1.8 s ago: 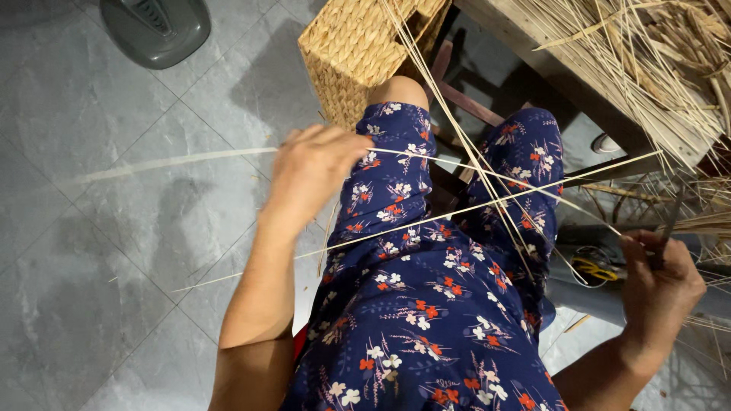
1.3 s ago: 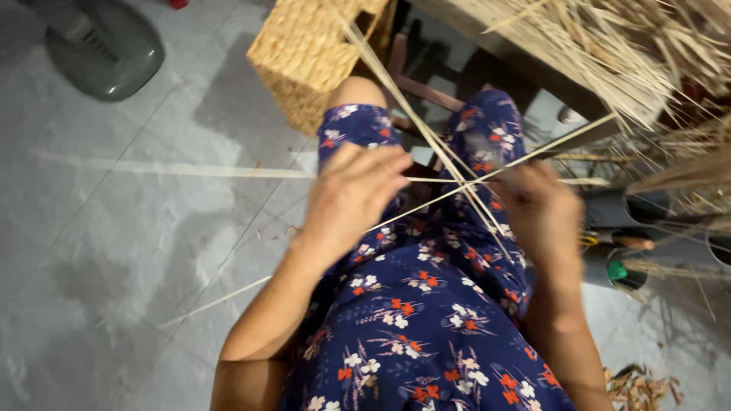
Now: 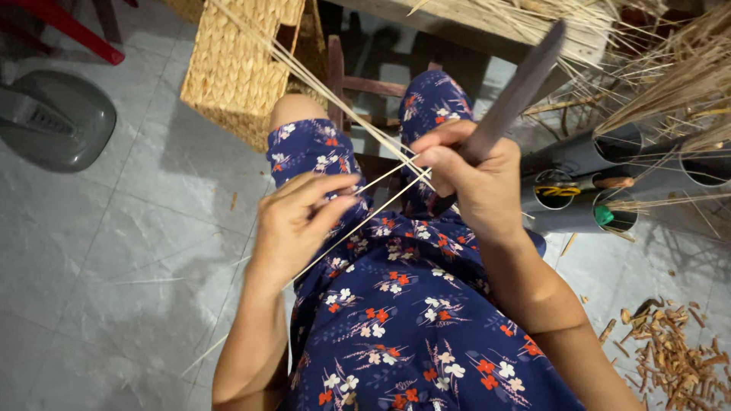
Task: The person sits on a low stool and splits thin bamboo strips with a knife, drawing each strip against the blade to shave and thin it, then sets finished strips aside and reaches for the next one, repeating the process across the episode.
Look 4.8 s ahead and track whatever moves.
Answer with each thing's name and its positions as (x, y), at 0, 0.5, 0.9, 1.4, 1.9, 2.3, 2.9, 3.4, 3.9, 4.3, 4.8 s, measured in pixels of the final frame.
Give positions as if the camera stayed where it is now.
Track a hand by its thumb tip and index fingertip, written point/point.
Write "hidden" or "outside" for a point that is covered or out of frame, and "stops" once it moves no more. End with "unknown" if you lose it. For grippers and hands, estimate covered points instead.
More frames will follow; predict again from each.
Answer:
black-handled knife: (485, 137) (444, 139) (439, 138) (445, 143) (449, 145) (392, 198) (390, 202) (390, 200) (396, 199) (390, 208) (391, 210)
thin bamboo strip: (314, 215) (290, 245) (281, 269) (275, 281) (272, 287) (257, 294) (259, 269) (354, 160) (261, 296) (266, 242) (263, 248)
left hand: (353, 200)/(352, 179) (379, 183)/(377, 172) (372, 174)/(370, 171) (367, 166)/(364, 164) (371, 168)/(366, 160) (351, 160)/(344, 155) (348, 173)/(344, 167) (349, 168)/(347, 159) (356, 174)/(352, 163) (350, 168)/(343, 161) (349, 172)/(343, 169)
right hand: (427, 152)/(422, 147) (395, 163)/(390, 160) (397, 159)/(391, 156) (395, 156)/(389, 157) (402, 155)/(392, 155) (403, 184)/(365, 149) (396, 188)/(364, 151) (398, 183)/(364, 149) (408, 185)/(369, 144) (396, 189)/(360, 151) (398, 191)/(359, 154)

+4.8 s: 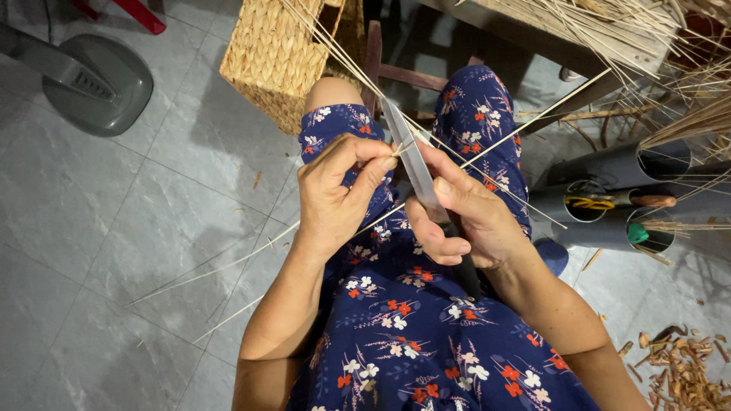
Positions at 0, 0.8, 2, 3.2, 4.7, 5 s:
black-handled knife: (431, 201) (425, 189) (426, 179) (406, 188) (438, 151) (433, 163)
thin bamboo strip: (295, 226) (299, 221) (285, 239) (278, 210) (397, 133) (400, 134)
left hand: (390, 156)/(385, 152) (392, 154)/(385, 153) (388, 164)/(394, 162) (392, 153)/(387, 123) (398, 138)/(408, 127) (393, 145)/(403, 135)
right hand: (443, 180)/(401, 139) (440, 170)/(408, 146) (445, 164)/(421, 155) (408, 162)/(397, 160) (446, 125)/(421, 133) (440, 130)/(419, 133)

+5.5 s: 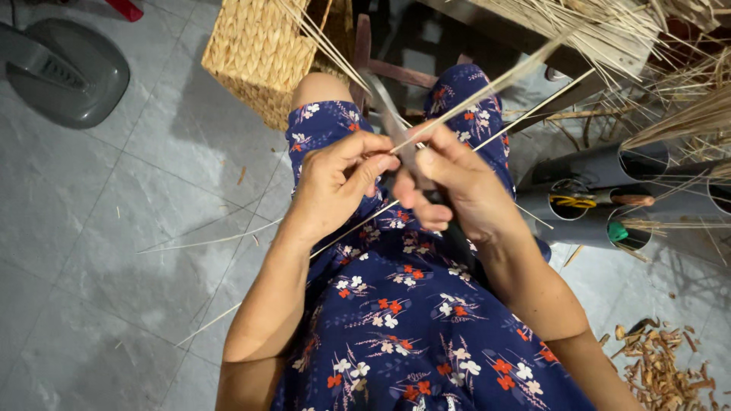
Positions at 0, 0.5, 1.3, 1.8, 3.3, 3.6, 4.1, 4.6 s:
left hand: (385, 157)/(388, 152) (384, 166)/(388, 163) (385, 172)/(390, 163) (382, 164)/(387, 159) (383, 161)/(390, 158) stops
right hand: (426, 150)/(406, 147) (425, 154)/(406, 157) (414, 156)/(398, 155) (416, 152)/(399, 152) (428, 145)/(410, 144) (410, 147)/(393, 153) (411, 147)/(391, 150) (431, 136)/(410, 138)

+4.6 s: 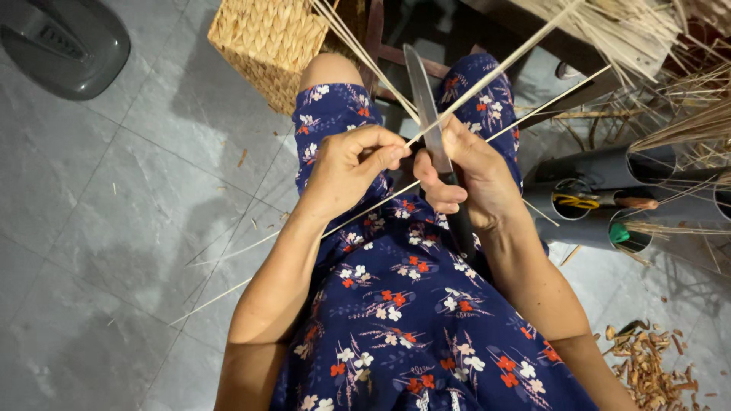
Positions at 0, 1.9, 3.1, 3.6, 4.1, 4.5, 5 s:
black-handled knife: (441, 162) (503, 80) (681, 162) (683, 133) (672, 113) (659, 123) (719, 119)
thin bamboo strip: (411, 142) (419, 27) (636, 151) (625, 134) (633, 114) (621, 122) (649, 117)
split bamboo sliver: hidden (347, 76) hidden hidden outside outside hidden
left hand: (399, 150)/(403, 149) outside unknown
right hand: (448, 129)/(424, 129) (485, 73)/(465, 56) (713, 123)/(681, 119) (714, 91)/(689, 86) (692, 70)/(669, 64) (676, 86)/(656, 80) outside/(714, 84)

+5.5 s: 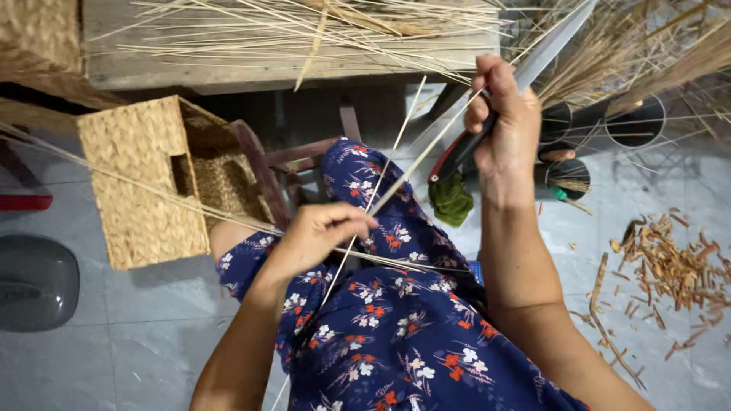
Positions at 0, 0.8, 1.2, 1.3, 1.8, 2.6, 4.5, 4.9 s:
black-handled knife: (508, 91) (426, 185) (425, 185) (423, 176) (439, 164) (472, 130) outside (616, 198)
thin bamboo strip: (445, 128) (282, 118) (304, 176) (309, 203) (330, 191) (404, 196) (696, 203) hidden
left hand: (363, 221)/(371, 211) (274, 84)/(278, 70) (297, 202)/(304, 189) (296, 225)/(304, 217) (259, 264)/(269, 255) (327, 263)/(331, 265) (327, 232)/(332, 228) (331, 233)/(336, 229)
right hand: (508, 64)/(485, 63) (424, 168)/(399, 158) (408, 169)/(394, 135) (405, 162)/(392, 121) (424, 145)/(405, 100) (490, 70)/(508, 36) outside (623, 175)/(623, 171)

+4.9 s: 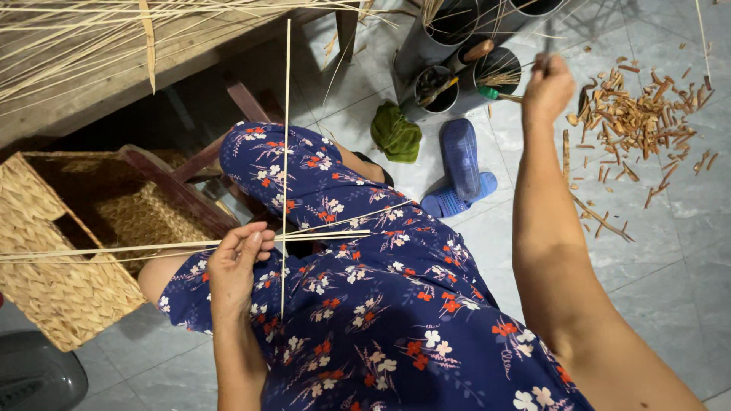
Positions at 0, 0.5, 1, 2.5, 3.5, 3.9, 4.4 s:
black-handled knife: (544, 74) (561, 84) (456, 95) (290, 242) outside outside outside
thin bamboo strip: (284, 194) (284, 194) (284, 194) (232, 292) outside (264, 410) (278, 407)
left hand: (256, 233)/(263, 225) (250, 239)/(255, 231) (232, 260)/(233, 250) (198, 367)/(191, 360) outside outside outside
right hand: (544, 45)/(542, 39) (552, 42)/(572, 31) (446, 70)/(434, 62) (255, 231)/(231, 209) outside/(273, 410) outside outside

